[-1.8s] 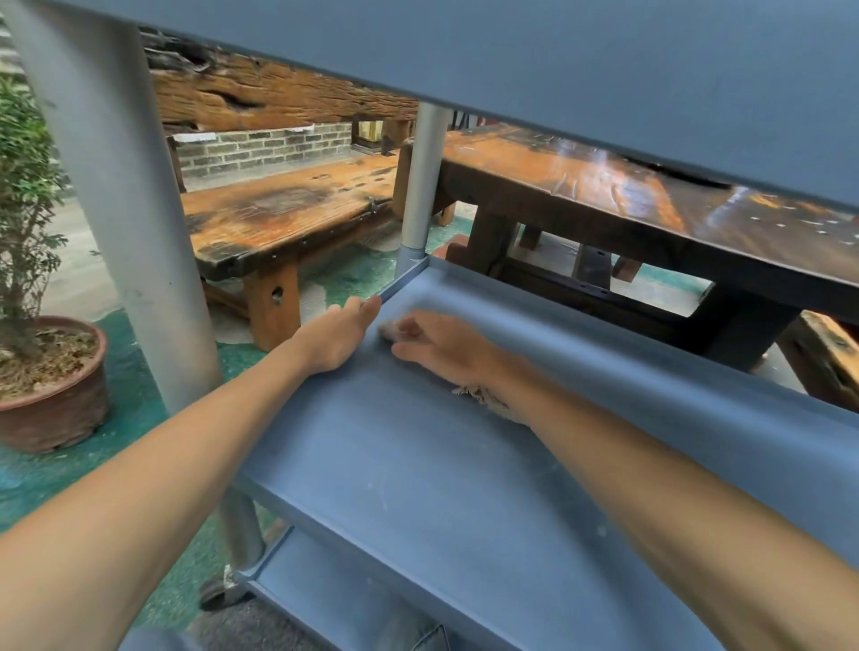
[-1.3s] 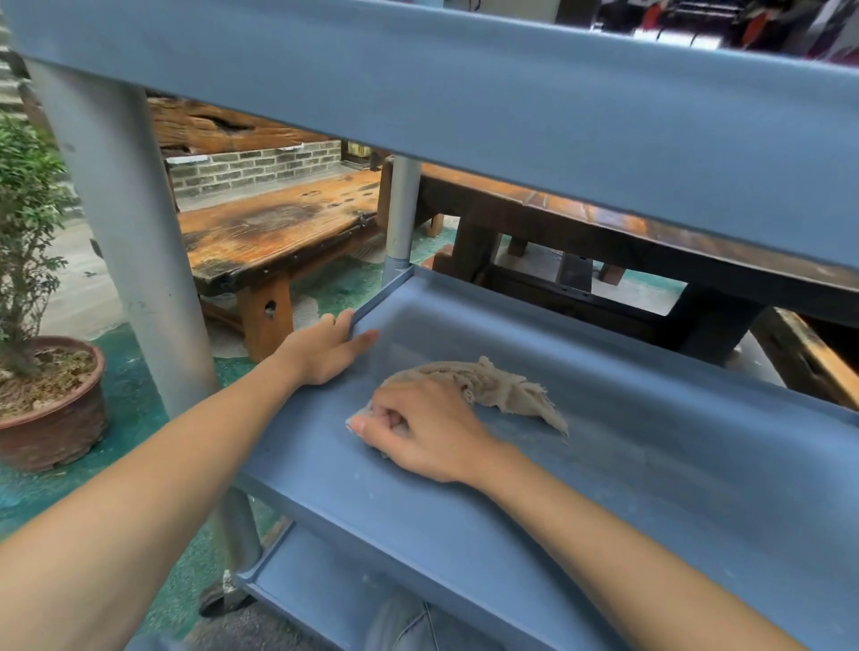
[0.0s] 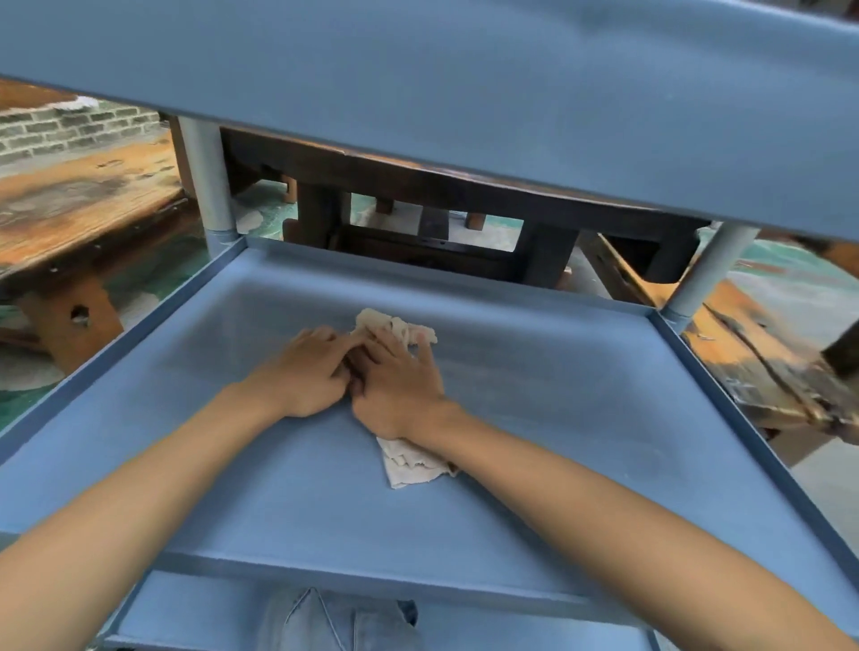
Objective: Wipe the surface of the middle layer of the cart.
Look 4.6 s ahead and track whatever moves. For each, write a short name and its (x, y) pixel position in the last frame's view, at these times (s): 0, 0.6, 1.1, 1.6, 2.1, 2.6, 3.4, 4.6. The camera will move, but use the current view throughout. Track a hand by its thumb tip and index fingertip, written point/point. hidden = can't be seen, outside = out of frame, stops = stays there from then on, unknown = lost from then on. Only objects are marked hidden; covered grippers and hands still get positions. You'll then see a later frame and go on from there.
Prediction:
white frayed cleaning cloth: (401, 399) (653, 404) (679, 446) (718, 491) (706, 520) (599, 492) (273, 428) (510, 495)
left hand: (343, 367)/(365, 335) (444, 382)/(459, 379) (451, 394)/(455, 397) (448, 409)/(455, 415) (410, 392)/(419, 394) (349, 380)/(352, 351) (89, 312)/(115, 327) (493, 391)/(472, 409)
right hand: (353, 372)/(347, 340) (608, 362)/(636, 364) (637, 392)/(688, 430) (700, 438)/(700, 436) (685, 471)/(665, 433) (571, 438)/(585, 415) (224, 412)/(226, 358) (532, 550)/(500, 571)

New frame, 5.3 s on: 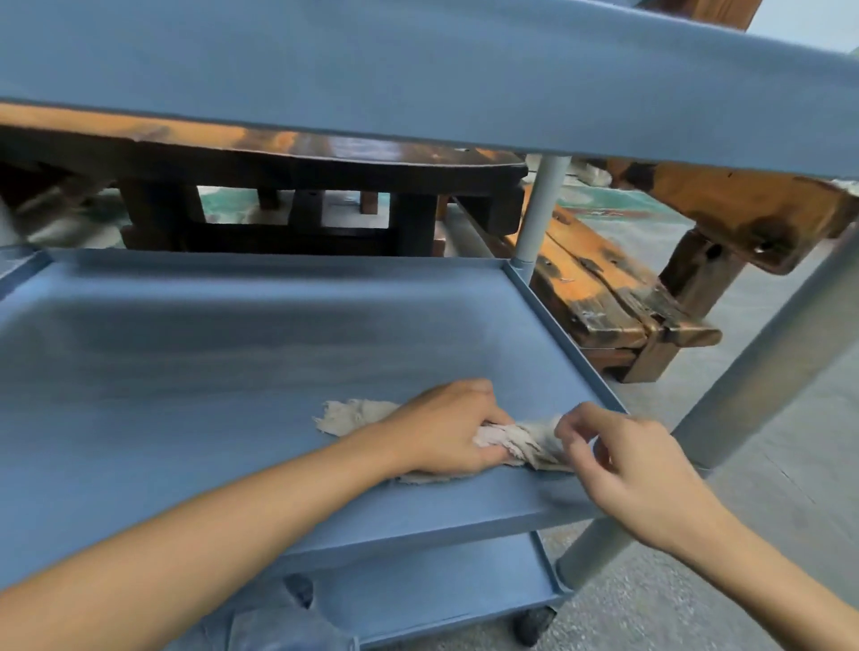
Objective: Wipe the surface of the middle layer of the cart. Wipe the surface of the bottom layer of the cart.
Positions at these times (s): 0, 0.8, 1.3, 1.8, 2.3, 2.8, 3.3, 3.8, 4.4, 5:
white frayed cleaning cloth: (463, 438) (401, 376) (70, 431) outside outside (198, 598) (195, 616) outside (157, 579) (164, 491)
left hand: (509, 451)/(507, 444) (414, 404)/(373, 359) (131, 430)/(42, 366) outside outside (173, 622)/(145, 617) outside/(139, 597) (63, 635)/outside (31, 568)/(53, 548) (119, 567)/(87, 563)
right hand: (566, 436)/(567, 448) (376, 343)/(433, 310) (69, 419)/(59, 374) outside outside (265, 530)/(240, 548) (284, 547)/(281, 555) outside (132, 575)/(83, 576) (139, 513)/(111, 500)

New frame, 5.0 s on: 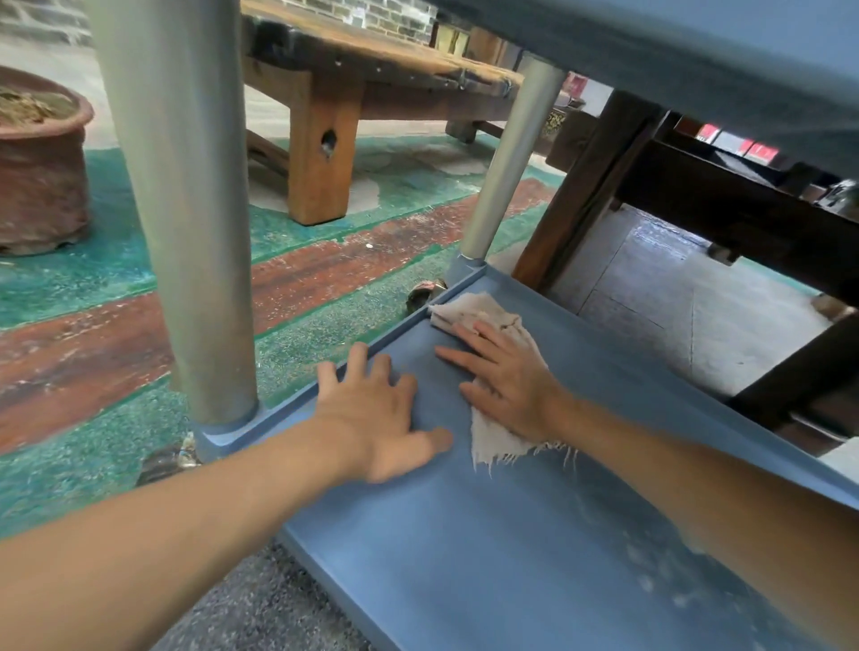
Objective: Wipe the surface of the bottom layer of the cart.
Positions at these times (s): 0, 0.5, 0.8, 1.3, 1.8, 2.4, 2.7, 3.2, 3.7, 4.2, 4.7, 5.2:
white frayed cleaning cloth: (499, 378) (597, 390) (631, 412) (715, 473) outside outside outside outside outside (622, 463) (557, 483) (585, 602)
left hand: (451, 427)/(406, 393) (469, 458)/(413, 395) (511, 481)/(516, 450) (564, 511)/(540, 486) (582, 513)/(543, 488) (577, 529)/(536, 494) (582, 539)/(541, 497) (583, 566)/(539, 502) (600, 568)/(531, 505) (541, 494)/(528, 477) (476, 468)/(450, 453) (500, 520)/(468, 497)
right hand: (464, 383)/(446, 346) (580, 378)/(570, 352) (624, 408)/(641, 362) (721, 475)/(722, 446) outside outside outside outside (858, 573)/(842, 531) (548, 460)/(565, 404) (430, 486)/(444, 481) (507, 643)/outside

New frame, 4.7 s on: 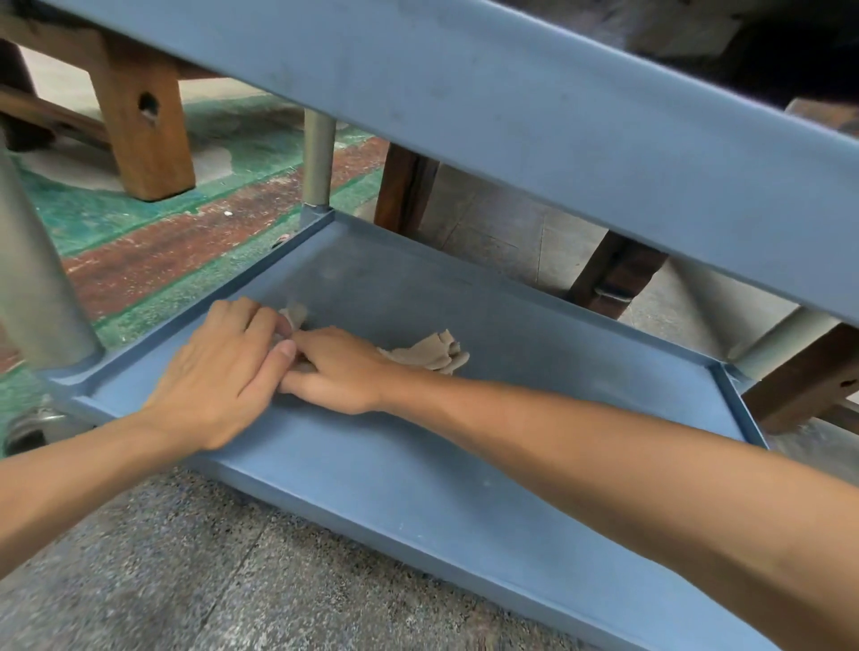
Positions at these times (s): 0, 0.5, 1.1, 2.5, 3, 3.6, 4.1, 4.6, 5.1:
white frayed cleaning cloth: (376, 352) (395, 418) (464, 413) hidden hidden (337, 498) (208, 410) (246, 421) (313, 470)
left hand: (288, 341)/(281, 344) (303, 365)/(296, 368) (375, 440)/(363, 430) (376, 447)/(371, 430) (387, 441)/(369, 429) (312, 387)/(313, 382) (201, 351)/(206, 356) (159, 402)/(184, 426) (268, 379)/(275, 416)
right hand: (271, 372)/(290, 371) (344, 456)/(401, 474) (449, 411)/(432, 376) unknown

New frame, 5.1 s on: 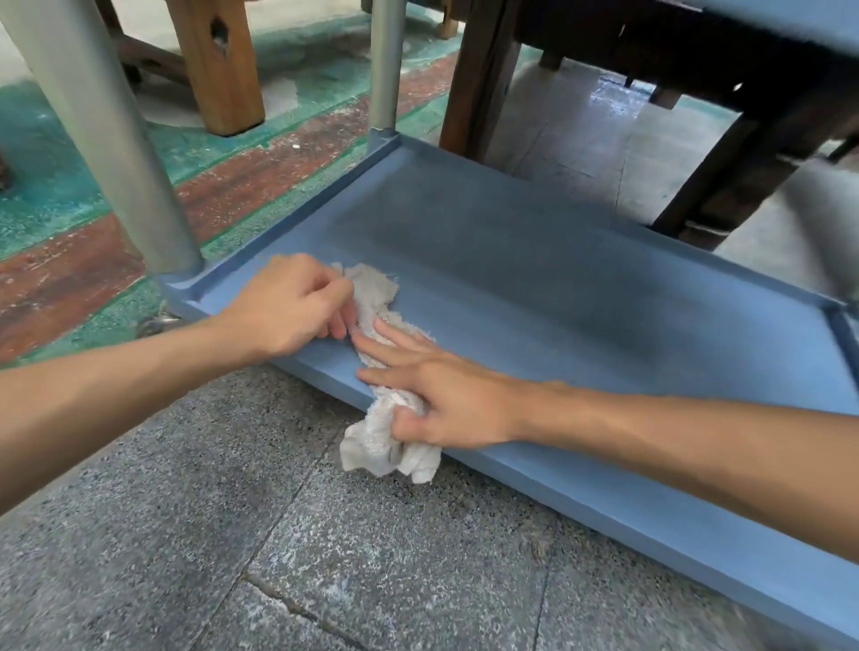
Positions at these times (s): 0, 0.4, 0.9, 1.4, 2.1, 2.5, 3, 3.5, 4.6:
white frayed cleaning cloth: (385, 376) (561, 446) (775, 539) outside (819, 484) (761, 414) (555, 260) (341, 256) (498, 448)
left hand: (344, 287)/(350, 323) (443, 325)/(439, 355) (542, 360)/(520, 384) (500, 356)/(500, 367) (502, 345)/(505, 358) (484, 326)/(471, 352) (376, 284)/(381, 308) (256, 266)/(271, 262) (414, 444)/(415, 404)
right hand: (396, 417)/(360, 366) (606, 520)/(549, 468) outside/(782, 572) outside (805, 395)/(821, 446) (715, 359)/(766, 373) (510, 239)/(534, 218) (319, 281)/(301, 244) (517, 395)/(484, 414)

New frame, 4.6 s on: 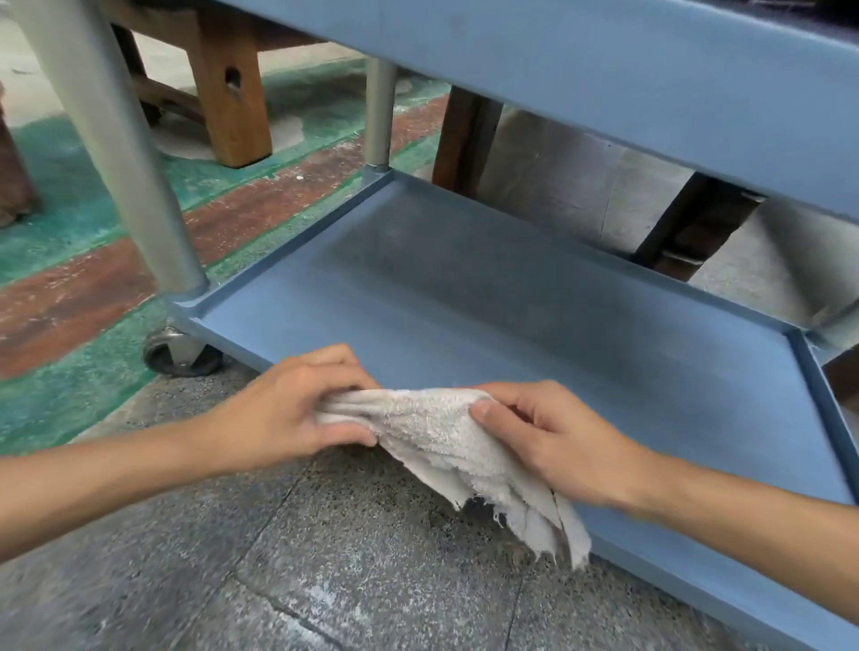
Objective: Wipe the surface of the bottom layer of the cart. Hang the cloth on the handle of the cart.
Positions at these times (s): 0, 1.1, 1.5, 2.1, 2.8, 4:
right hand: (474, 403)/(445, 420) outside unknown

